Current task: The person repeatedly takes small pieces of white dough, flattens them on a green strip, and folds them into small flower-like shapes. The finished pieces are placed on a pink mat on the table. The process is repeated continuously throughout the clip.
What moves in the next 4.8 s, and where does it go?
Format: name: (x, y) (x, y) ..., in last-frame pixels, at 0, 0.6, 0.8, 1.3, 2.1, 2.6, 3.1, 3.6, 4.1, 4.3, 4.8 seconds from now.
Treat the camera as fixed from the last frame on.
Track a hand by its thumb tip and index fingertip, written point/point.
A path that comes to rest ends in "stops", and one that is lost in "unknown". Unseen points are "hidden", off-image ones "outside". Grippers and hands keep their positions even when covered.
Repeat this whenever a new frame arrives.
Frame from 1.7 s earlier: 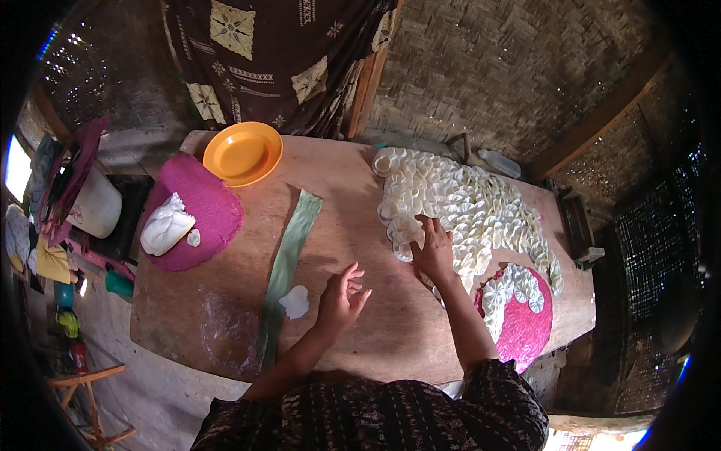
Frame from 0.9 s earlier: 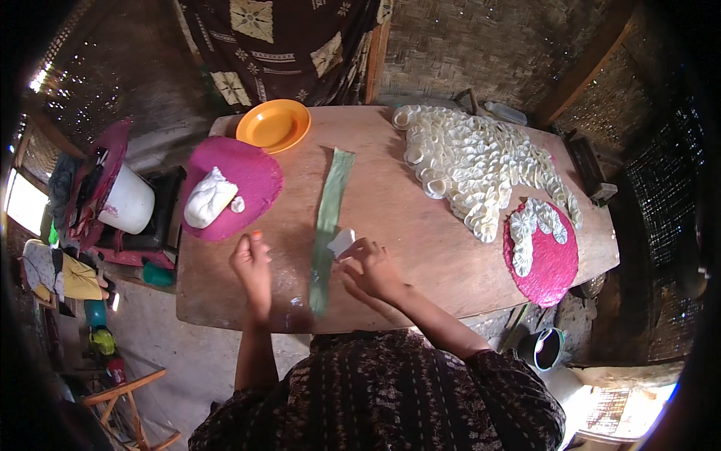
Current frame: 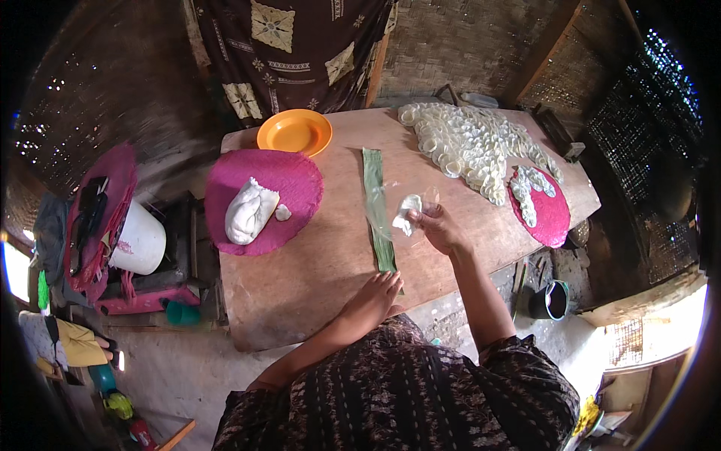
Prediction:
clear plastic sheet: (389, 209) (357, 236) (352, 212) (349, 187) (339, 285) stops
white working piece of dough: (407, 214) (388, 225) (385, 208) (375, 189) (370, 217) (371, 218) (381, 220) (391, 221) stops
white dough flower: hidden hidden hidden hidden hidden hidden hidden (418, 233) (468, 238) (499, 240) (554, 195)
left hand: (401, 305)/(398, 280) (406, 307)/(397, 284) (404, 310)/(396, 285) (343, 194)/(319, 168) (365, 223)/(361, 221) (354, 216)/(354, 210) (372, 234)/(370, 221) (415, 231)/(421, 223) (467, 239)/(457, 217) (468, 256)/(462, 234) (445, 223)/(439, 211)
right hand: (413, 212)/(404, 214) (380, 235)/(386, 214) (374, 208)/(380, 192) (361, 191)/(371, 178) (391, 198)/(380, 208) (377, 211)/(370, 212) (384, 232)/(380, 222) (436, 227)/(430, 216) (481, 244)/(478, 229) (497, 244)/(495, 240) (552, 204)/(552, 195)

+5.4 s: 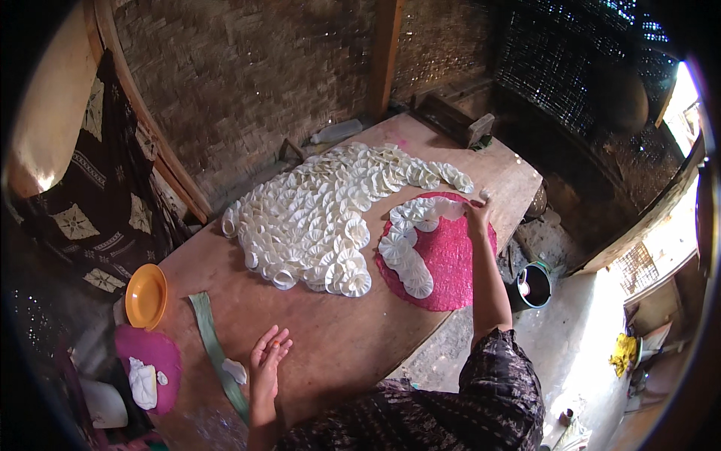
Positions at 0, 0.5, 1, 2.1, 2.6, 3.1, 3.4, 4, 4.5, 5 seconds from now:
white dough flower: (453, 210) (451, 257) (450, 257) (300, 335) (293, 337) (292, 340) (291, 344) (296, 339) (294, 273) (292, 271)
left hand: (276, 341)/(275, 328) (273, 349)/(271, 333) (275, 344)/(275, 329) (250, 338)/(274, 326) (297, 349)/(264, 332) (293, 351)/(261, 329) (295, 350)/(264, 328) (294, 348)/(265, 326) (284, 358)/(247, 338) (254, 364)/(225, 351)
right hand: (464, 201)/(478, 195) (471, 257)/(470, 242) (467, 271)/(453, 256) (313, 329)/(296, 308) (297, 348)/(284, 314) (297, 346)/(279, 312) (298, 348)/(271, 319) (301, 342)/(284, 309) (303, 281)/(288, 256) (295, 290)/(279, 261)

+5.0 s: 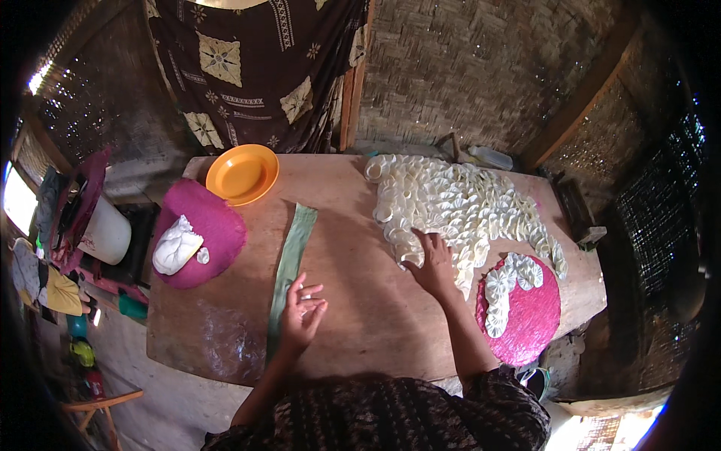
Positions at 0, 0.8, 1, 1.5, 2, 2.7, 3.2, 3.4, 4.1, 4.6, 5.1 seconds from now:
white working piece of dough: (304, 297) (346, 331) (339, 347) hidden hidden (154, 248) (183, 235) (199, 283) hidden hidden hidden
left hand: (323, 305)/(302, 275) (212, 268)/(213, 254) (213, 259)/(218, 247) (224, 368)/(220, 343) (154, 324)/(160, 322) (129, 240)/(154, 230) (159, 220)/(187, 211) (171, 251)/(204, 248) (117, 332)/(150, 319) (93, 325)/(111, 287) (157, 347)/(182, 346)
right hand: (404, 264)/(412, 232) (342, 321)/(339, 310) (359, 331)/(344, 332) (299, 342)/(285, 368) (181, 311)/(177, 320) (261, 194)/(252, 190) (185, 286)/(167, 263) (130, 289)/(118, 249) (106, 366)/(97, 320) (96, 367)/(88, 311) (132, 408)/(112, 356)

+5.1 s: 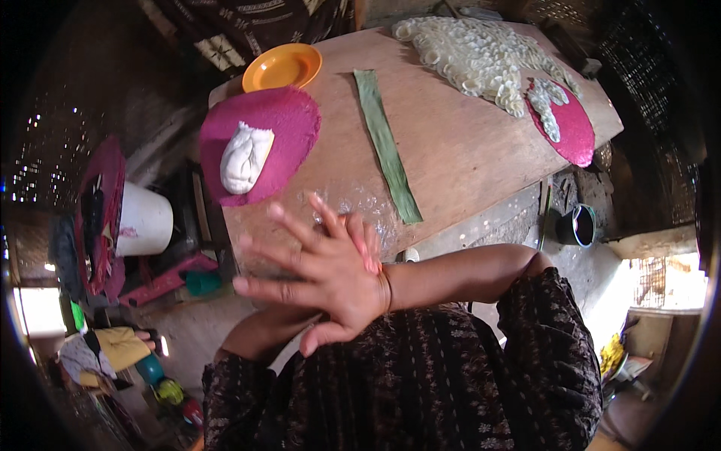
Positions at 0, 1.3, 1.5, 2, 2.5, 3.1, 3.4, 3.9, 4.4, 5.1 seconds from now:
clear plastic sheet: (360, 214) (335, 164) (338, 187) (372, 170) (370, 161) (361, 113) (364, 133) (359, 193) (352, 200) (352, 200)
white working piece of dough: hidden (360, 161) (368, 168) (396, 162) (395, 151) (383, 105) (400, 100) (431, 110) (374, 142) (372, 144)
left hand: (298, 236)/(332, 212) (335, 124)/(375, 125) (345, 139)/(366, 131) (416, 229)/(408, 206) (422, 233)/(410, 211) (422, 230)/(411, 207) (360, 152)/(363, 152) (337, 167)/(319, 152) (371, 156)/(370, 146) (344, 147)/(351, 146)
right hand: (303, 355)/(244, 288) (352, 159)/(361, 141) (374, 173)/(373, 149) (393, 180)/(400, 144) (390, 166)/(396, 124) (369, 110)/(382, 77) (381, 113)/(401, 93) (422, 107)/(431, 107) (387, 124)/(387, 131) (377, 141)/(371, 141)

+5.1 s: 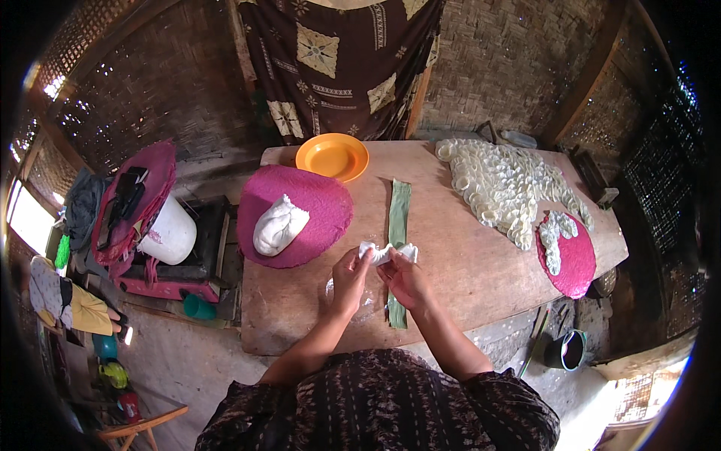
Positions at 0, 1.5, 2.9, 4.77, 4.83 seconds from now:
white working piece of dough: (389, 253) hidden (404, 258) stops
white dough flower: hidden (350, 263) (572, 227) (462, 265) (462, 264)
left hand: (365, 250)/(371, 250) (336, 268)/(336, 246) (479, 298)/(478, 297) (448, 288)/(437, 278) (446, 283)/(433, 272)
right hand: (394, 252)/(388, 250) (371, 274)/(355, 257) (569, 235)/(574, 225) (478, 273)/(464, 266) (479, 271)/(464, 265)

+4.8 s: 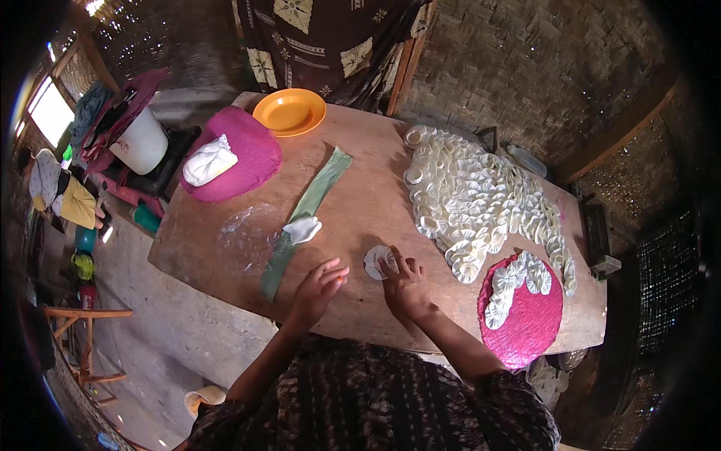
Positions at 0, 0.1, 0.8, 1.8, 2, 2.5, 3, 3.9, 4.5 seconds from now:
clear plastic sheet: (250, 237) (250, 237) (250, 237) (250, 237) (250, 237) (250, 237) (250, 237) (249, 212) (301, 211)
white working piece of dough: (302, 229) (302, 229) (302, 229) (302, 229) (302, 229) (302, 229) (302, 229) (321, 239) (295, 237)
white dough flower: (380, 263) (380, 262) (378, 262) (408, 260) (430, 236) hidden hidden hidden hidden
left hand: (336, 279)/(337, 263) (336, 272)/(336, 255) (346, 242)/(359, 236) (376, 284)/(357, 241) (355, 280)/(332, 241) (277, 308)/(284, 301) (217, 338)/(198, 316) (240, 193)/(248, 193) (268, 286)/(281, 276)
right hand: (395, 280)/(381, 265) (397, 278)/(382, 264) (398, 278)/(388, 252) (415, 257)/(426, 223) (437, 236)/(447, 203) (440, 281)/(442, 258) (402, 332)/(394, 314) (331, 227)/(332, 231) (298, 235)/(309, 231)

